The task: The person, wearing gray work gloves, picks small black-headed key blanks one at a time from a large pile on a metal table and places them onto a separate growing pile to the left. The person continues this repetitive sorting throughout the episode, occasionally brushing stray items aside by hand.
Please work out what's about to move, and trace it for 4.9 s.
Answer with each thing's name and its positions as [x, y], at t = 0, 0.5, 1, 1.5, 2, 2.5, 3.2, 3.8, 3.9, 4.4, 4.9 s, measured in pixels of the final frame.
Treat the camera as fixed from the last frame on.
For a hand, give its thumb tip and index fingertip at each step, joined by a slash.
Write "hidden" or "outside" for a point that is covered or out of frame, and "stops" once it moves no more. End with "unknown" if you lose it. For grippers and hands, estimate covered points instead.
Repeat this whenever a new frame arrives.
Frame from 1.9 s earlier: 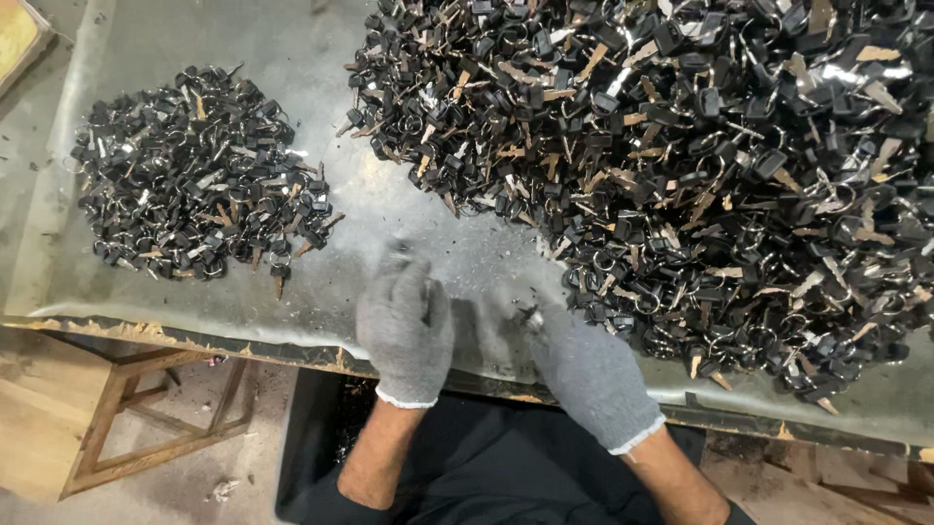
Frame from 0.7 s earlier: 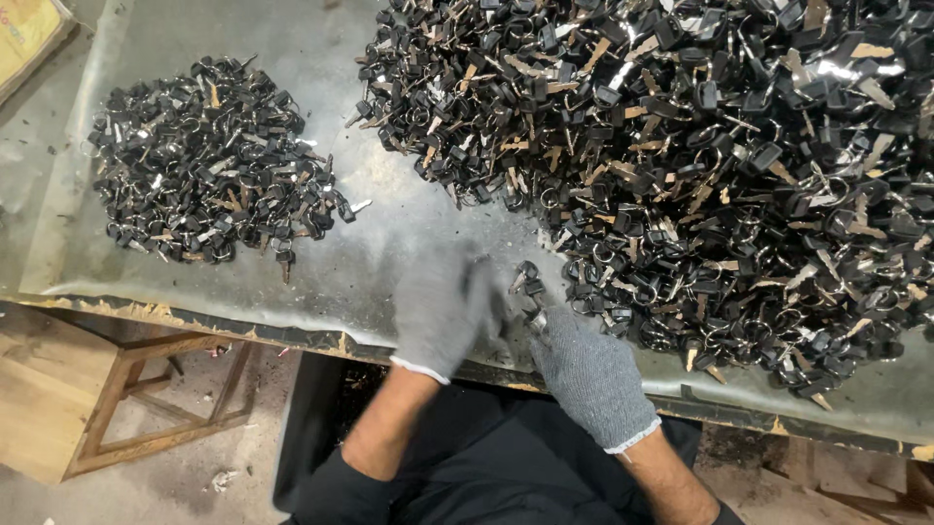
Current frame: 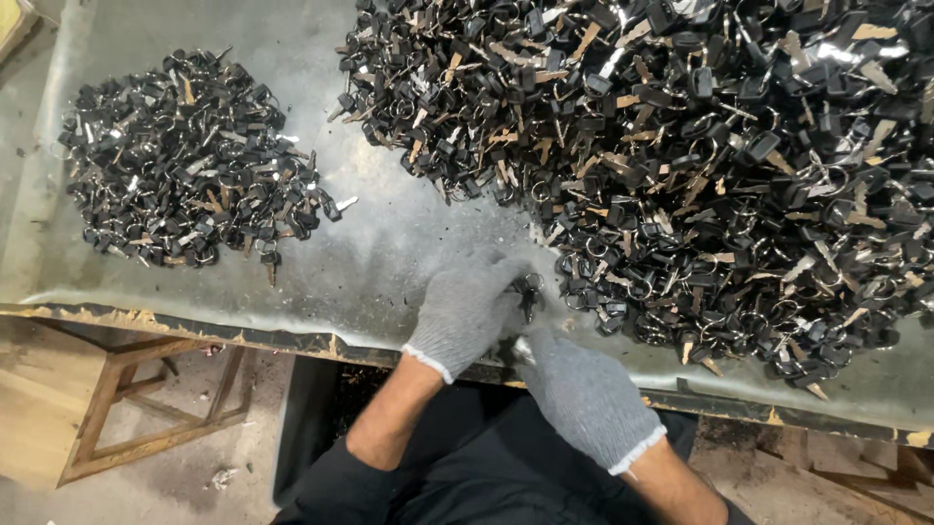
black-headed keys on a ring: [527, 293] [523, 291] [526, 288] [519, 287] [529, 297] [512, 294] [512, 280] [525, 286] stops
small metal hand tool: [522, 349] [531, 307] [529, 301] [531, 305] [538, 305] [545, 306] [530, 304] [534, 304] [534, 304] hidden hidden
left hand: [515, 298]/[521, 274] [509, 315]/[512, 291] [513, 312]/[522, 288] [501, 317]/[505, 283] [509, 328]/[500, 326] [516, 334]/[492, 346] [509, 310]/[507, 291] stops
right hand: [522, 369]/[533, 340] [531, 328]/[551, 322] [537, 318]/[553, 306] [521, 330]/[534, 314] [540, 334]/[551, 324] [537, 332]/[562, 322] [527, 331]/[546, 303] [550, 318]/[550, 303] [529, 342]/[532, 327] [550, 321]/[550, 301] [545, 319]/[549, 305]

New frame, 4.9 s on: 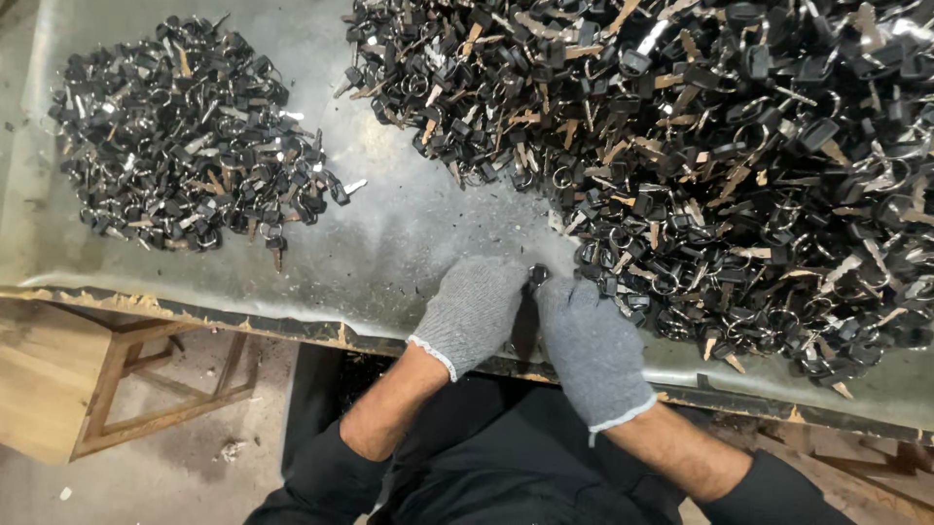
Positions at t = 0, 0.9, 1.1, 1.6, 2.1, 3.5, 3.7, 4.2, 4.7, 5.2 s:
black-headed keys on a ring: [536, 276] [539, 274] [546, 275] [526, 262] [530, 272] [342, 203] stops
black-headed keys on a ring: hidden hidden hidden hidden hidden hidden [542, 282] [530, 261] [531, 259] [535, 268]
small metal hand tool: hidden hidden hidden [536, 305] [544, 303] [569, 305] [563, 289] [547, 303] [542, 293] [538, 284]
left hand: [515, 294]/[519, 282] [521, 301]/[523, 276] [518, 302]/[525, 272] [513, 299]/[524, 273] [519, 304]/[511, 294] [556, 283]/[560, 260] [528, 285]/[525, 265] [526, 294]/[513, 273] [519, 295]/[521, 282] [511, 294]/[517, 272]
right hand: [559, 308]/[563, 294] [551, 303]/[566, 295] [552, 304]/[564, 286] [549, 318]/[556, 302] [550, 326]/[571, 297] [538, 356]/[558, 349] [567, 318]/[584, 295] [545, 322]/[569, 293] [558, 304]/[568, 299] [538, 321]/[546, 282]

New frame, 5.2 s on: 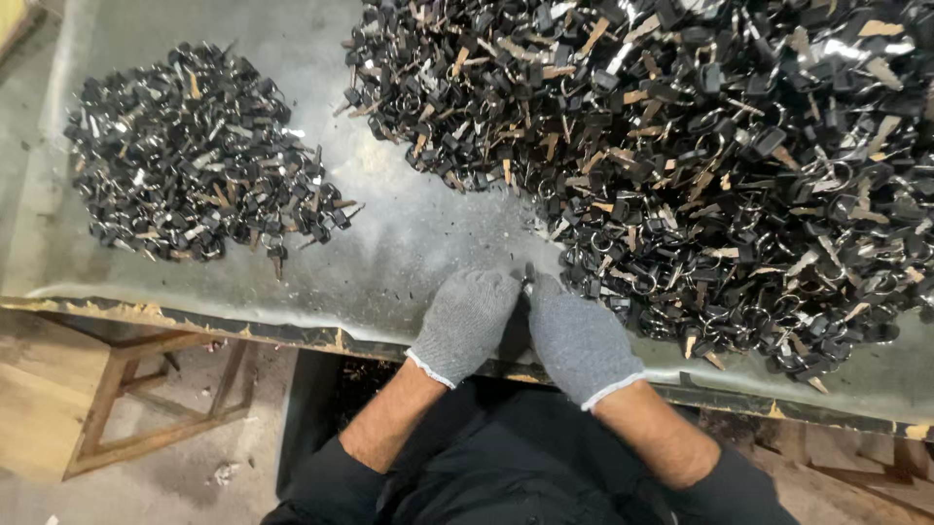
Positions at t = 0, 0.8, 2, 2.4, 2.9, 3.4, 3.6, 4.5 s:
small metal hand tool: [528, 290] [534, 292] [509, 332] [536, 294] [529, 301] [523, 307] [520, 309] [525, 315]
left hand: [502, 301]/[508, 280] [507, 308]/[505, 287] [515, 284]/[540, 247] [508, 298]/[512, 280] [499, 304]/[514, 276] [504, 308]/[496, 300] [503, 319]/[497, 312] [505, 319]/[498, 318]
right hand: [528, 326]/[536, 288] [533, 310]/[552, 285] [510, 351]/[522, 327] [534, 318]/[545, 310] [537, 317]/[545, 301] [551, 342]/[560, 312] [533, 314]/[546, 304] [528, 338]/[547, 321]

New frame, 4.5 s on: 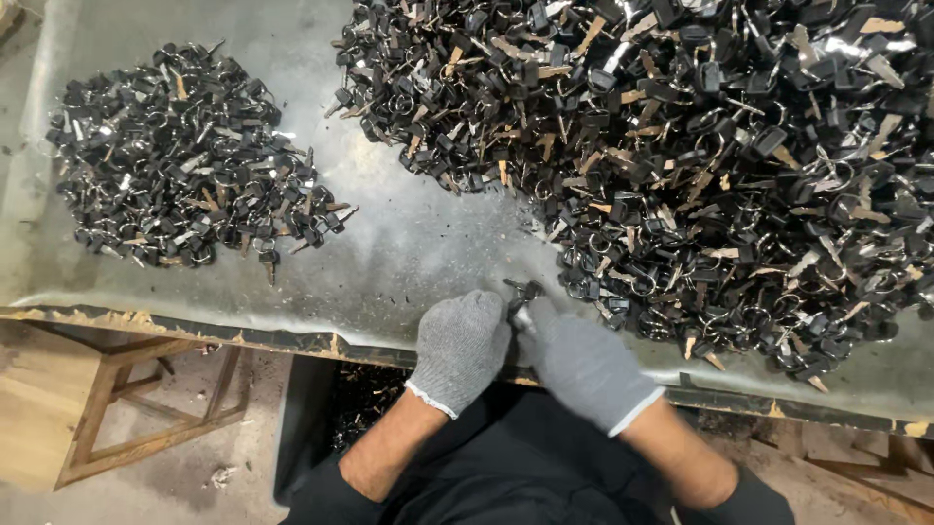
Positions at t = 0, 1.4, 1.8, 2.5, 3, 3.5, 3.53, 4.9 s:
black-headed keys on a ring: [522, 293] [249, 293] stops
black-headed keys on a ring: hidden [519, 256] [520, 269] [515, 288] [512, 278] stops
left hand: [502, 321]/[495, 320] [496, 298]/[512, 262] [513, 295]/[505, 264] [498, 306]/[498, 284] [505, 307]/[503, 288] [498, 278]/[512, 227] [504, 285]/[508, 242] [499, 311]/[497, 296]
right hand: [526, 340]/[545, 323] [535, 330]/[556, 302] [534, 341]/[558, 276] [523, 331]/[538, 310] [525, 317]/[540, 294] [522, 356]/[529, 317] [528, 355]/[538, 309] [534, 327]/[536, 294]

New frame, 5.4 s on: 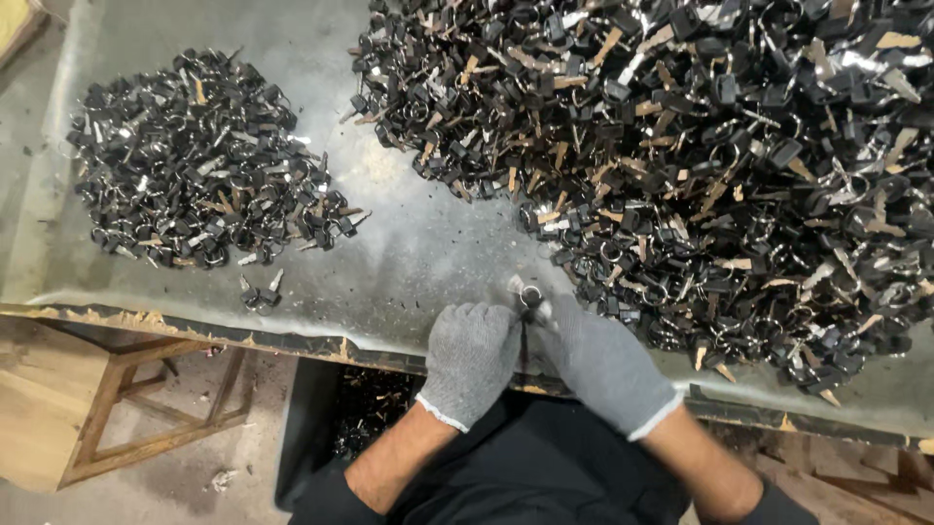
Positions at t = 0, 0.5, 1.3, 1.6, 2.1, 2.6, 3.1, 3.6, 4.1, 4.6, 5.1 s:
black-headed keys on a ring: [527, 296] [520, 302] [525, 294] [521, 287] [518, 284] [535, 285] [529, 288] [531, 290] [532, 293] [538, 301] [282, 272]
small metal hand tool: [541, 312] [541, 332] [530, 310] [534, 306] [540, 302] [533, 308] [536, 312] [539, 315] [544, 314] [541, 308] [539, 302]
left hand: [514, 331]/[506, 327] [517, 317]/[508, 302] [518, 312]/[512, 301] [504, 303]/[501, 303] [509, 313]/[511, 293] [510, 319]/[518, 277] [501, 319]/[507, 277] [509, 321]/[506, 309] [517, 327]/[508, 331] [514, 321]/[512, 312] [516, 231]/[523, 197]
right hand: [533, 338]/[553, 308] [543, 359]/[555, 302] [545, 334]/[555, 314] [547, 315]/[556, 301] [541, 325]/[552, 310] [544, 324]/[558, 290] [537, 343]/[556, 307] [549, 330]/[561, 269] [555, 339]/[565, 286] [547, 322]/[569, 308] [536, 328]/[553, 300]

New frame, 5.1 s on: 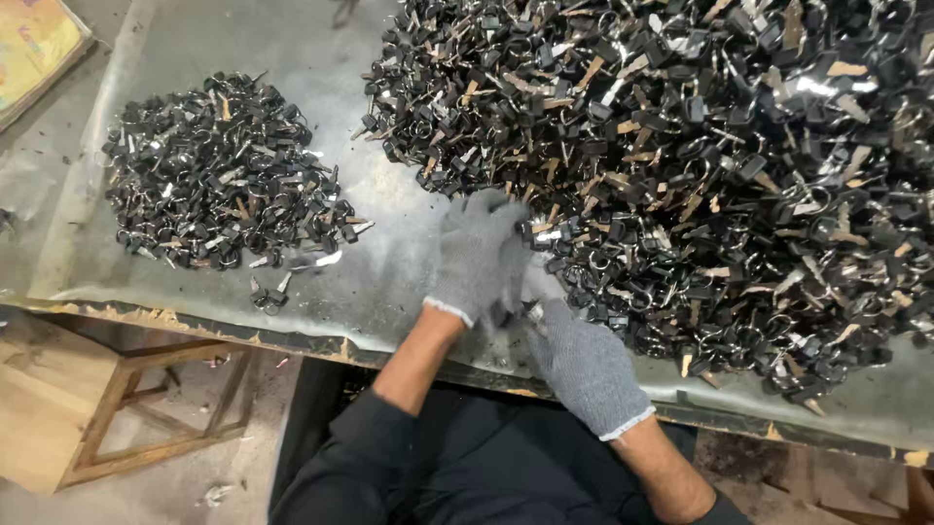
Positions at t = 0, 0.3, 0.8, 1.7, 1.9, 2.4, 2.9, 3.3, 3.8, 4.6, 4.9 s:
black-headed keys on a ring: [522, 229] [541, 272] [571, 339] [533, 299] [532, 301] [517, 304] [519, 291] [528, 318] [526, 309] [521, 299] [523, 300]
small metal hand tool: [534, 312] [548, 324] hidden hidden [534, 322] [534, 321] [540, 328] [545, 334] [534, 324] [542, 326] [528, 315]
left hand: [512, 243]/[519, 210] [514, 302]/[526, 272] [551, 330]/[539, 323] [509, 323]/[516, 304] [510, 326]/[517, 296] [512, 328]/[513, 314] [503, 328]/[521, 304] [512, 330]/[500, 325] [513, 331]/[505, 335] [495, 318]/[494, 293] [505, 321]/[513, 276]
right hand: [531, 338]/[548, 311] [541, 339]/[564, 323] [534, 389]/[548, 367] [546, 338]/[556, 330] [538, 343]/[555, 331] [539, 344]/[544, 293] [539, 334]/[548, 318] [548, 360]/[567, 321] [548, 338]/[565, 316] [544, 348]/[563, 320] [531, 337]/[548, 316]

